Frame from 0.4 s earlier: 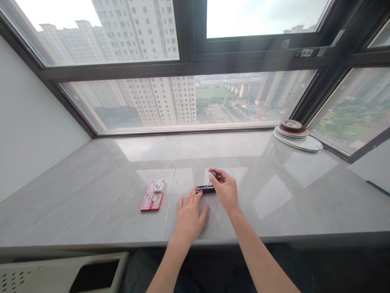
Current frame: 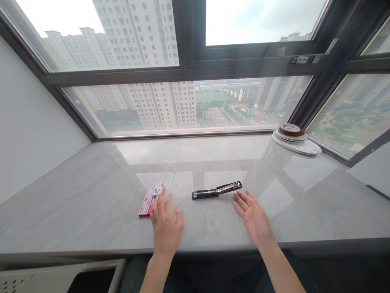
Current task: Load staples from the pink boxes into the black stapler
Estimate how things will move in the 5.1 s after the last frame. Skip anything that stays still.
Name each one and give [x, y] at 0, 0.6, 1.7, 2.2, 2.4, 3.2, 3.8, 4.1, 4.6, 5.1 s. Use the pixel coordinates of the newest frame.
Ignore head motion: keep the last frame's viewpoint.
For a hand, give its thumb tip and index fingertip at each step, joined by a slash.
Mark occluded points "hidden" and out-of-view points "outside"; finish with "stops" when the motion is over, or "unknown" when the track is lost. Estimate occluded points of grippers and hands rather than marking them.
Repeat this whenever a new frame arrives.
black stapler: [216, 191] [216, 191] [216, 191] [216, 191] [216, 191] [219, 200] [222, 200] [212, 202] [219, 199] [226, 200]
pink staple box: [154, 205] [206, 215] [217, 213] [216, 217] [215, 218] [215, 220] [215, 220] [215, 220] [215, 220] [200, 213]
left hand: [178, 209]/[174, 193] [202, 223]/[207, 205] [208, 221]/[210, 203] [207, 212]/[210, 209] [197, 201]/[194, 193] [205, 212]/[203, 204] [205, 211]/[203, 204] [205, 211]/[204, 203] [198, 211]/[205, 200] [200, 221]/[205, 202]
right hand: [249, 196]/[244, 190] [214, 210]/[216, 220] [229, 208]/[226, 209] [221, 223]/[218, 213] [217, 222]/[214, 218] [209, 205]/[208, 202] [237, 201]/[236, 206] [216, 201]/[218, 197] [217, 196]/[222, 194] [225, 195]/[224, 191]

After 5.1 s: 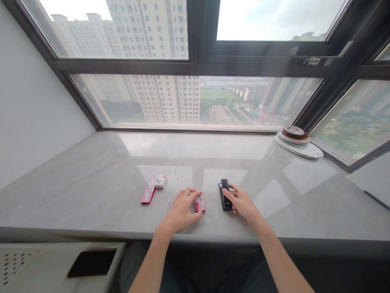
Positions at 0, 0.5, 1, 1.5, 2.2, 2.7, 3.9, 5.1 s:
black stapler: [225, 195] [216, 197] [215, 197] [217, 200] [217, 200] [216, 199] [218, 200] [262, 188]
pink staple box: [147, 195] [147, 195] [174, 207] [208, 205] [209, 205] [209, 205] hidden hidden
pink staple box: [153, 181] [153, 181] [153, 181] [153, 181] [152, 180] [177, 204] [209, 204] [259, 194]
small white patterned box: [160, 181] [160, 181] [160, 181] [160, 181] [160, 181] [160, 181] [181, 183] [251, 180]
left hand: [200, 211]/[206, 194] [193, 201]/[191, 187] [177, 216]/[175, 198] [213, 219]/[212, 201] [158, 177]/[160, 170] [173, 213]/[176, 197] [181, 180]/[182, 179] [252, 182]/[245, 175]
right hand: [225, 189]/[224, 186] [215, 193]/[217, 188] [215, 194]/[217, 188] [216, 195]/[217, 190] [217, 196]/[218, 191] [216, 196]/[218, 191] [215, 220]/[214, 198] [262, 206]/[258, 197]

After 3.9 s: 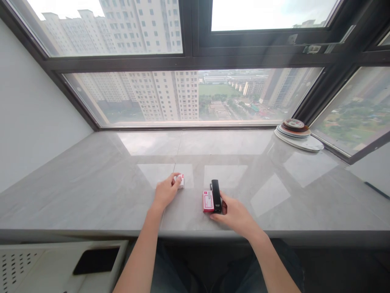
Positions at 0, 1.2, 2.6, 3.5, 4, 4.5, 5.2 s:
black stapler: [216, 196] [261, 183] [273, 182] stops
pink staple box: [208, 200] [258, 189] [267, 187] stops
small white patterned box: [180, 181] [250, 175] [259, 175] stops
left hand: [179, 178]/[180, 176] [251, 177]/[244, 170] [201, 201]/[201, 186] unknown
right hand: [214, 216]/[213, 195] [261, 201]/[257, 192] [218, 200]/[217, 185] unknown

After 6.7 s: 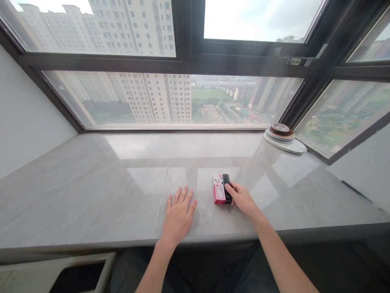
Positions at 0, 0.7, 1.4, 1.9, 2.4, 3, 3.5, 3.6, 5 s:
black stapler: [227, 188] [216, 202] [214, 203] [215, 203] [210, 196] [209, 193] [213, 194] stops
pink staple box: [218, 201] [182, 200] [182, 200] [184, 199] [201, 213] [199, 210] [200, 210] [198, 210] [196, 212]
pink staple box: hidden [174, 202] [159, 185] stops
pink staple box: [219, 193] [173, 195] [148, 204] stops
small white patterned box: [218, 180] [182, 179] stops
left hand: [193, 203]/[194, 191] [177, 198]/[172, 187] [153, 202]/[146, 192] [188, 197]/[184, 187] [205, 217]/[206, 202] [195, 217]/[196, 201] [196, 217]/[196, 207] stops
right hand: [226, 186]/[222, 187] [217, 198]/[214, 193] [216, 200]/[215, 194] [213, 205]/[219, 197] [213, 197]/[208, 189] [224, 178]/[217, 178] [211, 203]/[212, 214] [206, 205]/[210, 214] [198, 196]/[199, 200]

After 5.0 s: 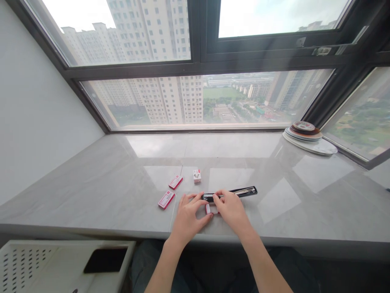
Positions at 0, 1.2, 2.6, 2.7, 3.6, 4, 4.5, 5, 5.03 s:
black stapler: [229, 195] [228, 194] [215, 190] [216, 190] [222, 193] [219, 195] [179, 190] [171, 186] [171, 186]
pink staple box: [211, 209] [219, 208] [216, 209] [197, 206] hidden hidden hidden hidden hidden
pink staple box: [175, 181] [175, 181] [175, 181] [175, 181] [186, 180] [191, 179] [167, 180] stops
small white patterned box: [197, 176] [197, 176] [197, 176] [197, 176] [197, 176] [201, 180] [173, 180] [165, 178] [165, 178]
left hand: [210, 214]/[210, 205] [206, 210]/[204, 206] [214, 212]/[214, 206] [198, 208]/[197, 205] [194, 188]/[190, 173] [203, 193]/[203, 181] [174, 193]/[176, 181] [162, 189]/[168, 178] [161, 189]/[167, 178]
right hand: [214, 195]/[213, 198] [233, 205]/[236, 212] [216, 193]/[220, 189] [217, 192]/[221, 189] [220, 190]/[222, 193] [220, 191]/[218, 188] [180, 189]/[178, 185] [173, 184]/[173, 180] [175, 183]/[177, 178]

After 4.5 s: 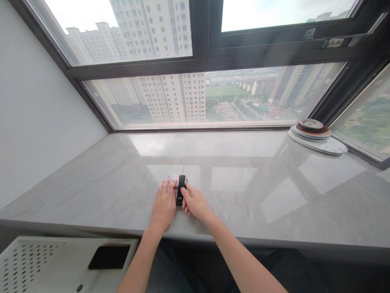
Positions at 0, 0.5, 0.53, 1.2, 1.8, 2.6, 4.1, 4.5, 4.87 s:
black stapler: [181, 190] [173, 186] [173, 186] [174, 187] [174, 187] [174, 187] [174, 187] [174, 187] [177, 185]
small white patterned box: [175, 181] [167, 177] stops
left hand: [175, 193]/[178, 181] [164, 189]/[170, 178] [163, 189]/[169, 178] [215, 203]/[214, 188] unknown
right hand: [182, 189]/[180, 185] [174, 184]/[175, 179] [176, 183]/[179, 178] [231, 206]/[230, 189] unknown

